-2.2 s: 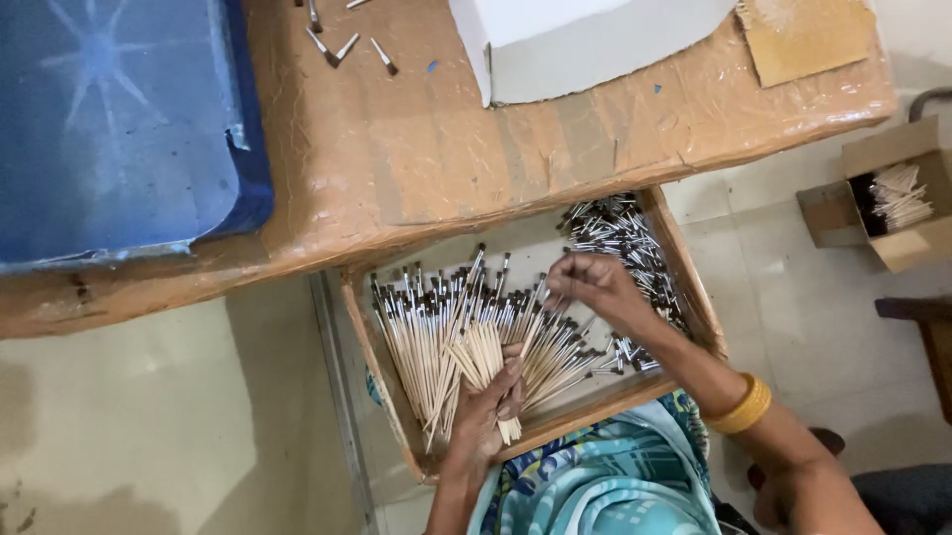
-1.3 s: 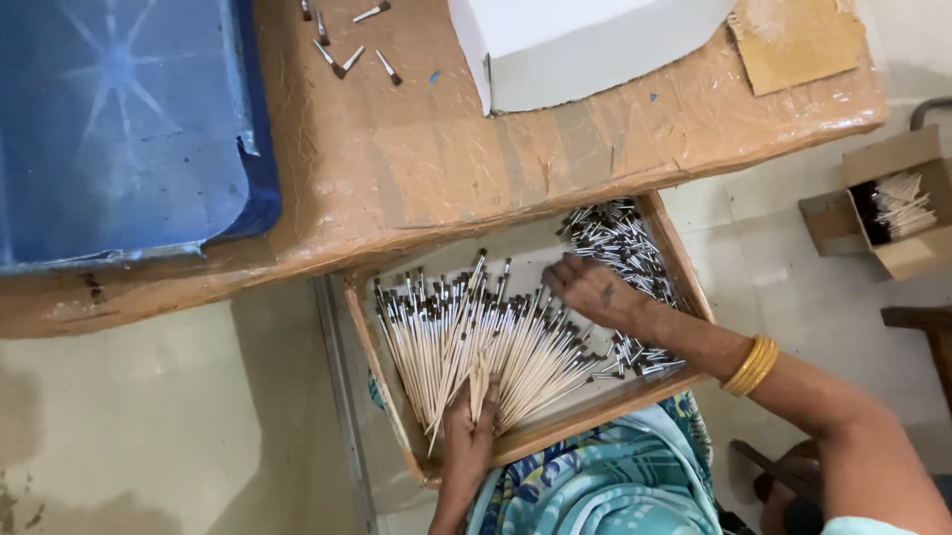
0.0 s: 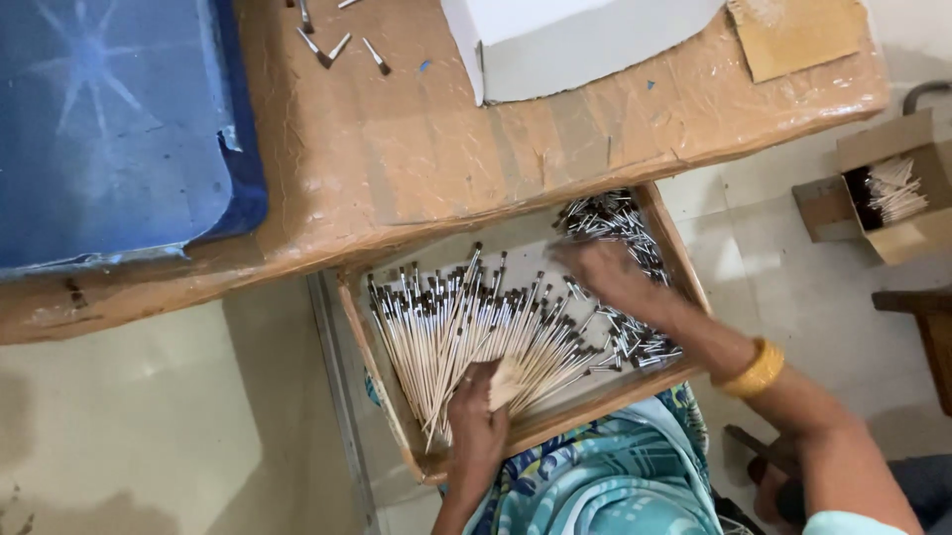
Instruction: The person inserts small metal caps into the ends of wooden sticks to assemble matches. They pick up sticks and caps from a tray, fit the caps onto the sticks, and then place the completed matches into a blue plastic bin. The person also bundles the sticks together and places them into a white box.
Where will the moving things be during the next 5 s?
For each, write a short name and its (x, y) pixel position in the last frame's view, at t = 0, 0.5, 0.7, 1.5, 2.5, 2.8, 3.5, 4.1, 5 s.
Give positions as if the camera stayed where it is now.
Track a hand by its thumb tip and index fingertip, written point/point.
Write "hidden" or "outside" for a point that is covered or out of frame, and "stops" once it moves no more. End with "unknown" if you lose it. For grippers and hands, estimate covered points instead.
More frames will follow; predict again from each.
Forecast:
bundle of wooden sticks: (503, 383) (479, 370) (492, 363) (516, 377) (498, 366) (522, 370) (483, 378) (491, 379) (490, 389)
left hand: (492, 392)/(501, 363) (504, 373)/(500, 351) (526, 370)/(518, 351) (507, 397)/(503, 354) (523, 360)/(531, 347) (517, 378)/(519, 348) (508, 377)/(509, 370) (516, 381)/(523, 367) (516, 396)/(526, 366)
right hand: (572, 267)/(558, 261) (566, 238)/(569, 227) (559, 291)/(555, 292) (541, 311)/(538, 311) (557, 294)/(555, 299) (541, 313)/(543, 319) (533, 288)/(526, 291) (551, 310)/(543, 316) (589, 326)/(602, 320)

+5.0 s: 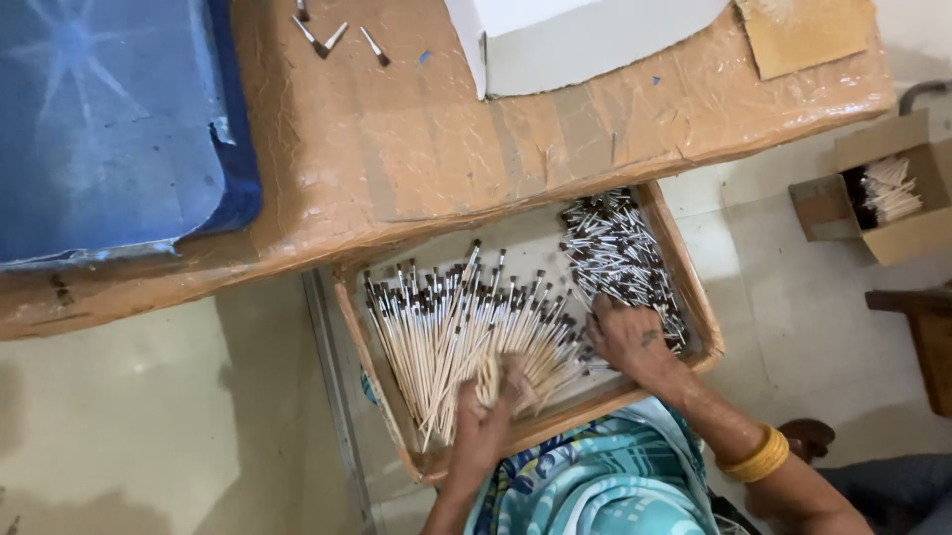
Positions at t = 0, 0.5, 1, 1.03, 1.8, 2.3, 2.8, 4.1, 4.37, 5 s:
bundle of wooden sticks: (489, 380) hidden hidden hidden (489, 390) (486, 363) (525, 374) (501, 362) (500, 366) (470, 367)
right hand: (588, 317)/(602, 310) (545, 339)/(543, 336) (594, 267)/(584, 252) (597, 262)/(588, 247) (578, 248)/(573, 246) (557, 285)/(554, 293) (545, 310)/(544, 318) (547, 309)/(545, 315) (523, 299)/(521, 308) (530, 276)/(523, 279)

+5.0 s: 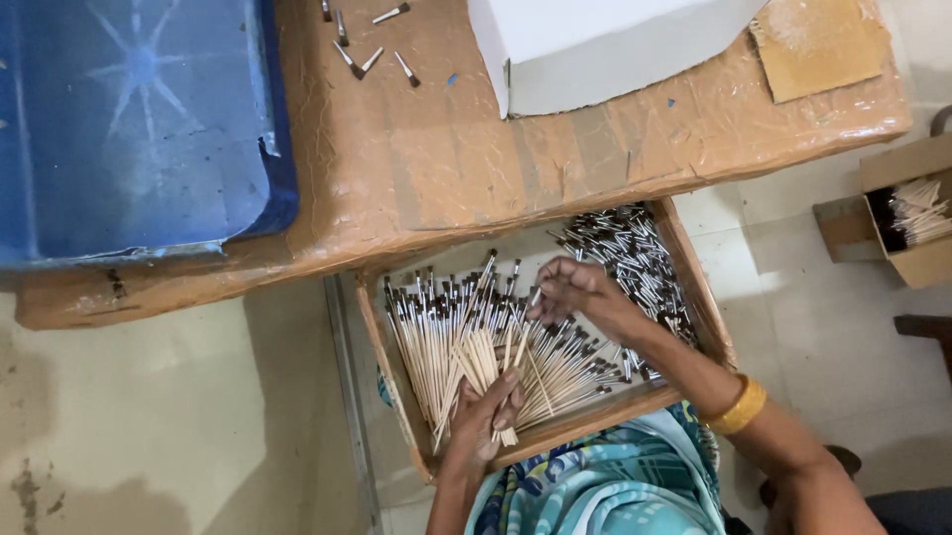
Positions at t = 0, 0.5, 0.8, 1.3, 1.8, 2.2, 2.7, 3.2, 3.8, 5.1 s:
bundle of wooden sticks: (483, 374) (500, 378) (498, 382) (475, 383) (501, 369) (504, 372) (505, 375) (531, 384) (494, 374) (530, 392)
left hand: (509, 374)/(508, 371) (521, 380)/(527, 373) (484, 397)/(483, 352) (487, 389)/(494, 377) (527, 366)/(532, 348) (535, 372)/(540, 357) (534, 379)/(538, 365) (518, 400)/(525, 362) (524, 379)/(525, 354) (509, 410)/(522, 366)
right hand: (543, 286)/(536, 289) (551, 322)/(546, 326) (528, 382)/(519, 354) (587, 269)/(572, 256) (570, 295)/(562, 299) (571, 307)/(567, 315) (575, 316)/(571, 323) (567, 315)/(565, 315) (567, 296)/(565, 296) (565, 316)/(564, 321)

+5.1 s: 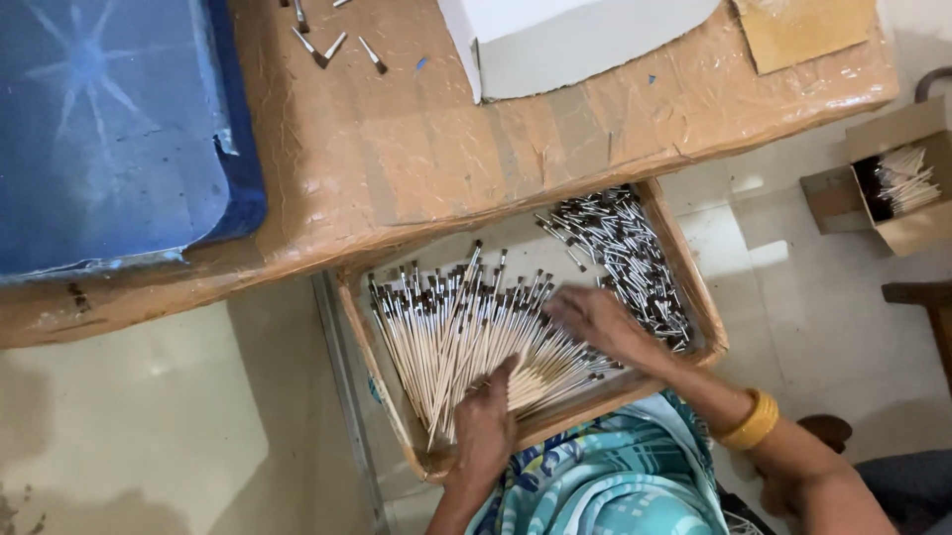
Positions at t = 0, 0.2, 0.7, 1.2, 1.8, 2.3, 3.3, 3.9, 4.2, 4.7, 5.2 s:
bundle of wooden sticks: (521, 385) (476, 376) (490, 364) (520, 369) (475, 374) (499, 366) (488, 371) (495, 366) (493, 374) (476, 367) (489, 369)
thin wooden brush stick: hidden hidden (524, 350) (531, 333) (560, 363) stops
left hand: (500, 404)/(511, 359) (486, 390)/(486, 370) (515, 369)/(521, 350) (514, 385)/(514, 357) (491, 374)/(493, 359) (524, 363)/(531, 346) (508, 370)/(511, 345) (526, 367)/(531, 356) (488, 395)/(479, 347) (496, 359)/(508, 340) (515, 364)/(520, 352)
right hand: (553, 307)/(552, 312) (583, 274)/(579, 263) (558, 296)/(553, 301) (539, 304)/(540, 310) (554, 235)/(548, 220) (556, 295)/(556, 299) (537, 295)/(532, 298) (536, 319)/(534, 325) (543, 243)/(546, 227) (535, 273)/(533, 274) (549, 294)/(545, 302)

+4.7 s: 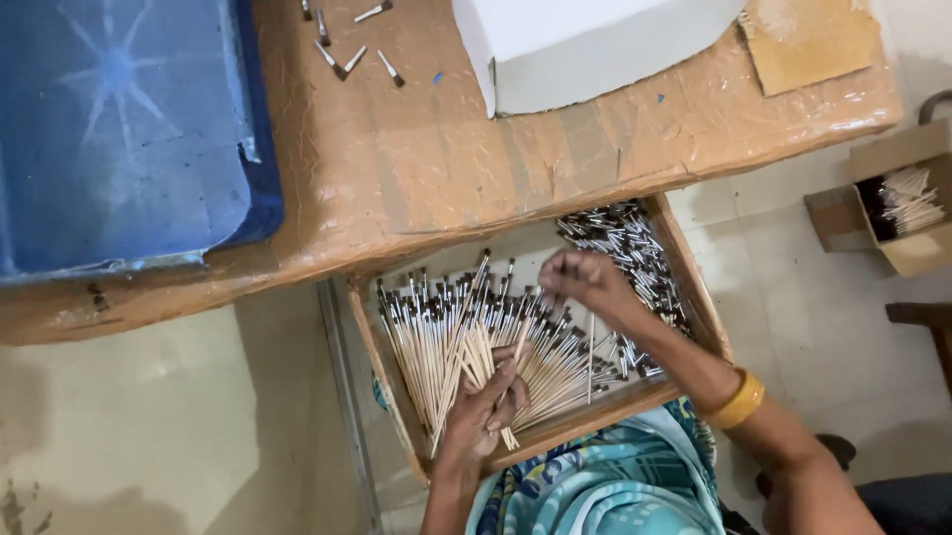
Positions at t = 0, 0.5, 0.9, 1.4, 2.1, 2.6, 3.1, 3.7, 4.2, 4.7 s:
bundle of wooden sticks: (485, 372) (499, 374) (503, 377) (517, 376) (521, 384) (484, 372) (499, 367) (525, 370) (492, 379) (507, 382)
left hand: (505, 364)/(517, 346) (524, 370)/(530, 358) (527, 374)/(536, 363) (535, 373)/(538, 359) (512, 391)/(514, 353) (494, 387)/(500, 376) (521, 368)/(531, 348) (524, 386)/(526, 356) (502, 377)/(515, 360) (527, 376)/(541, 363)
right hand: (546, 280)/(544, 281) (560, 300)/(556, 309) (569, 311)/(567, 317) (558, 319)/(556, 325) (552, 292)/(552, 298) (576, 225)/(577, 213) (560, 298)/(554, 302) (553, 315)/(545, 317) (577, 288)/(562, 280) (562, 319)/(559, 323)

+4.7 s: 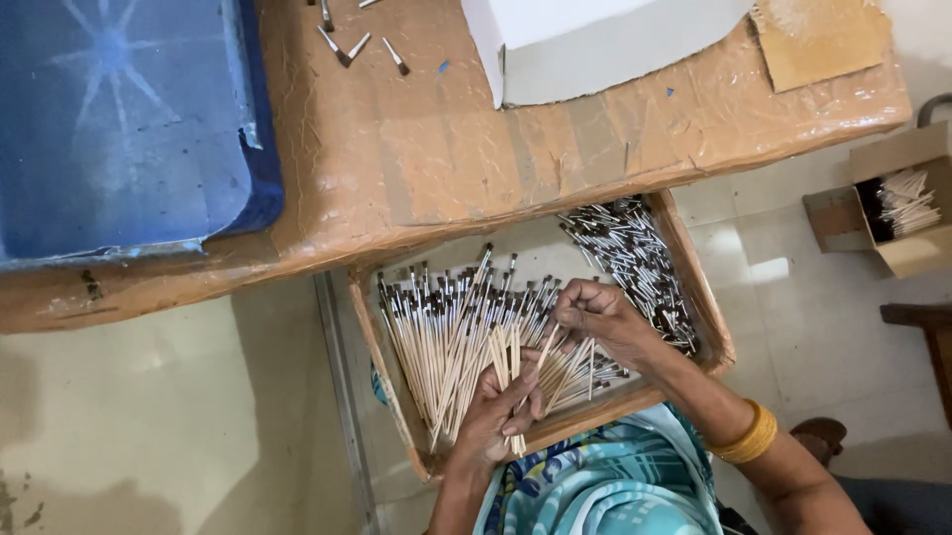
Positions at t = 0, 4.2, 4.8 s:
bundle of wooden sticks: (507, 376) (471, 340) (511, 356)
left hand: (527, 370)/(541, 357) (481, 354)/(474, 332) (530, 349)/(540, 337)
right hand: (563, 313)/(560, 317) (607, 244)/(611, 242) (577, 286)/(571, 290)

